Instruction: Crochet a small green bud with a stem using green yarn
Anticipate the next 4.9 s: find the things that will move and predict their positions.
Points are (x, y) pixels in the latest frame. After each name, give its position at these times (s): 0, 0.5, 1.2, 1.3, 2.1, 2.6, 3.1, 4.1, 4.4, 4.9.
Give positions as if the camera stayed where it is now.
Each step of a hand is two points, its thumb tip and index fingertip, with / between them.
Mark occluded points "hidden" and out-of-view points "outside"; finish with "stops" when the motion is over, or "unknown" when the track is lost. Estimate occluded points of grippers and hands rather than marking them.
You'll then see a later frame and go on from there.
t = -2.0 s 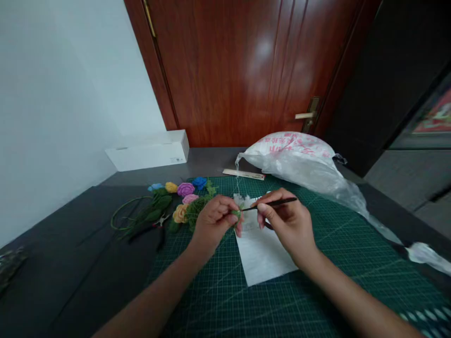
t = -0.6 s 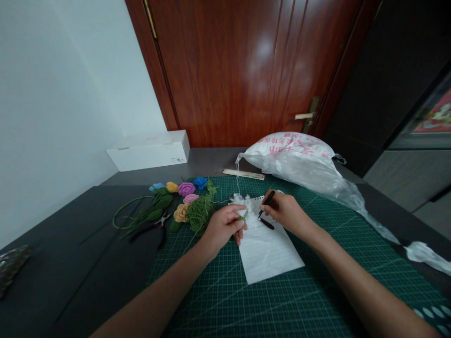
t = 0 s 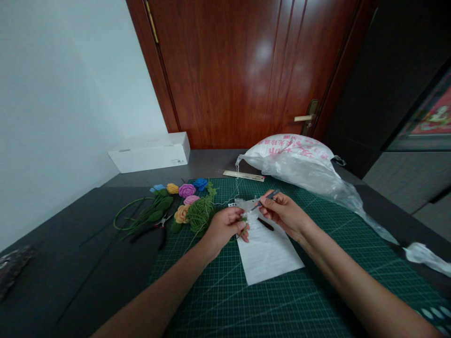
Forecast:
small green crocheted bud: (244, 218) (238, 207) (237, 205) (237, 204) (235, 212) (234, 212) (235, 216) stops
black tweezers: (265, 200) (267, 197) (278, 190) (272, 194) (266, 198) (271, 200) (269, 201) (269, 202) (269, 203) (275, 200)
tuft of white fiber stuffing: (249, 207) (248, 205) (252, 207) (251, 208) (249, 213) (249, 214) stops
left hand: (251, 223)/(248, 217) (242, 211)/(238, 198) (241, 209)/(231, 200) (241, 210)/(233, 201) (243, 216)/(241, 213) (244, 217)/(240, 214) (243, 220)/(240, 217) stops
right hand: (259, 198)/(264, 204) (263, 193)/(266, 200) (272, 187)/(274, 196) (269, 190)/(271, 198) (264, 193)/(267, 201) (260, 200)/(262, 203) (258, 202)/(263, 206) (260, 203)/(262, 205) (260, 203)/(263, 207) (266, 199)/(268, 201)

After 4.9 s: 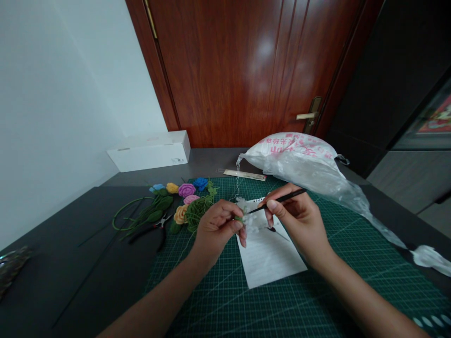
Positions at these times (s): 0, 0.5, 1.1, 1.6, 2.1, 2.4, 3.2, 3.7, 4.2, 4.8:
black tweezers: (277, 201) (275, 203) (274, 202) (271, 208) (277, 204) (276, 205) (273, 204) (273, 205) (278, 202) (272, 206)
right hand: (268, 200)/(270, 203) (265, 203)/(267, 206) (264, 202)/(268, 205) (256, 211)/(257, 215) (268, 206)/(270, 205) (264, 207)/(265, 209) (265, 205)/(266, 207) (262, 206)/(264, 209) (267, 203)/(268, 204) (262, 207)/(264, 210)

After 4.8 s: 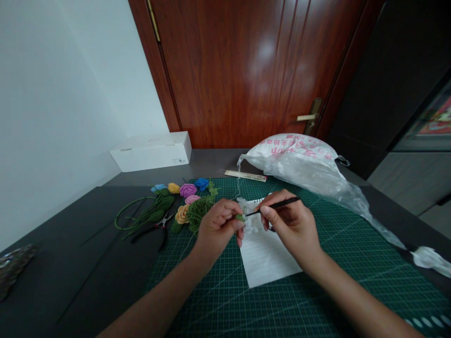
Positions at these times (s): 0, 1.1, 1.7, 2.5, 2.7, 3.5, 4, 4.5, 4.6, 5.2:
black tweezers: (273, 207) (276, 206) (269, 211) (271, 205) (272, 205) (283, 199) (274, 202) (274, 204) (275, 204) (269, 211)
left hand: (244, 222)/(241, 217) (243, 219)/(238, 215) (245, 227)/(242, 221) (242, 222)/(240, 219) (242, 222)/(240, 218) (236, 217)/(233, 211) (241, 220)/(236, 215) (240, 222)/(236, 216) (240, 223)/(236, 217) (241, 226)/(236, 221)
right hand: (263, 207)/(265, 210) (265, 207)/(266, 209) (256, 214)/(257, 218) (263, 206)/(264, 209) (263, 205)/(263, 207) (275, 199)/(277, 201) (265, 202)/(266, 204) (262, 205)/(264, 209) (264, 204)/(266, 207) (255, 214)/(256, 218)

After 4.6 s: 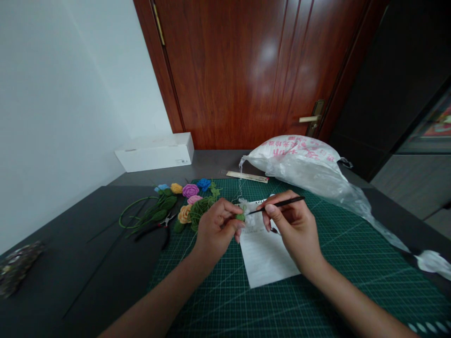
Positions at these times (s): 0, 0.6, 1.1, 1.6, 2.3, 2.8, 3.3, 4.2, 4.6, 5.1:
black tweezers: (276, 205) (271, 212) (274, 206) (276, 206) (271, 214) (277, 207) (275, 208) (280, 210) (278, 210) (274, 217)
right hand: (266, 205)/(267, 208) (256, 214)/(258, 218) (264, 208)/(264, 210) (267, 206)/(267, 209) (257, 215)/(257, 219) (269, 206)/(268, 208) (265, 208)/(267, 211) (270, 211)/(269, 210) (267, 211)/(267, 212) (257, 218)/(257, 224)

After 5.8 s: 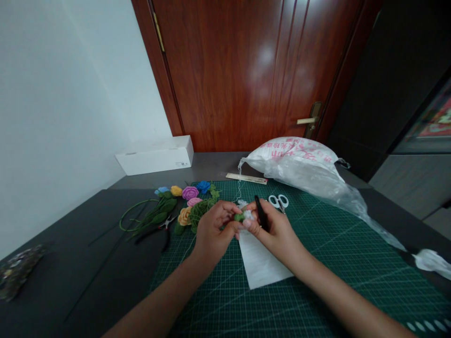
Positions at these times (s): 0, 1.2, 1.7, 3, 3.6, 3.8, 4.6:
black tweezers: (261, 213) (274, 200) (273, 205) (275, 215) (274, 223) (274, 224) (275, 218)
left hand: (242, 223)/(239, 216) (243, 216)/(239, 213) (245, 218)/(241, 215) (241, 215)/(246, 214) (239, 209)/(242, 216) stops
right hand: (243, 221)/(247, 215) (268, 201)/(264, 199) (263, 205)/(269, 207) (262, 216)/(265, 216) (259, 225)/(262, 224) (257, 224)/(259, 227) (261, 218)/(265, 221)

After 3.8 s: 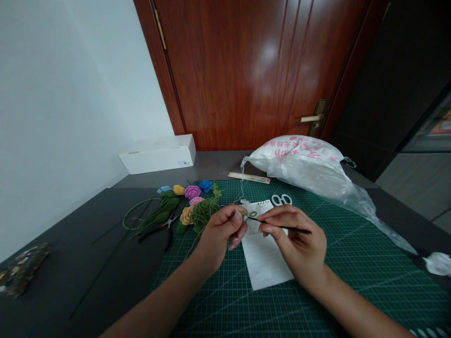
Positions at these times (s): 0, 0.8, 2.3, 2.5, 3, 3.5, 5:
black tweezers: (279, 225) (280, 219) (281, 213) (280, 213) (276, 213) (275, 208) (284, 215)
left hand: (245, 211)/(247, 217) (243, 210)/(247, 220) (243, 214)/(245, 211) (244, 217)/(244, 214) (249, 226)/(244, 220) (249, 218)/(245, 216) (247, 217)/(245, 216)
right hand: (261, 225)/(264, 228) (266, 219)/(269, 221) (269, 213)/(272, 214) (271, 210)/(274, 215) (263, 212)/(269, 216) (264, 209)/(267, 211) (273, 215)/(275, 216)

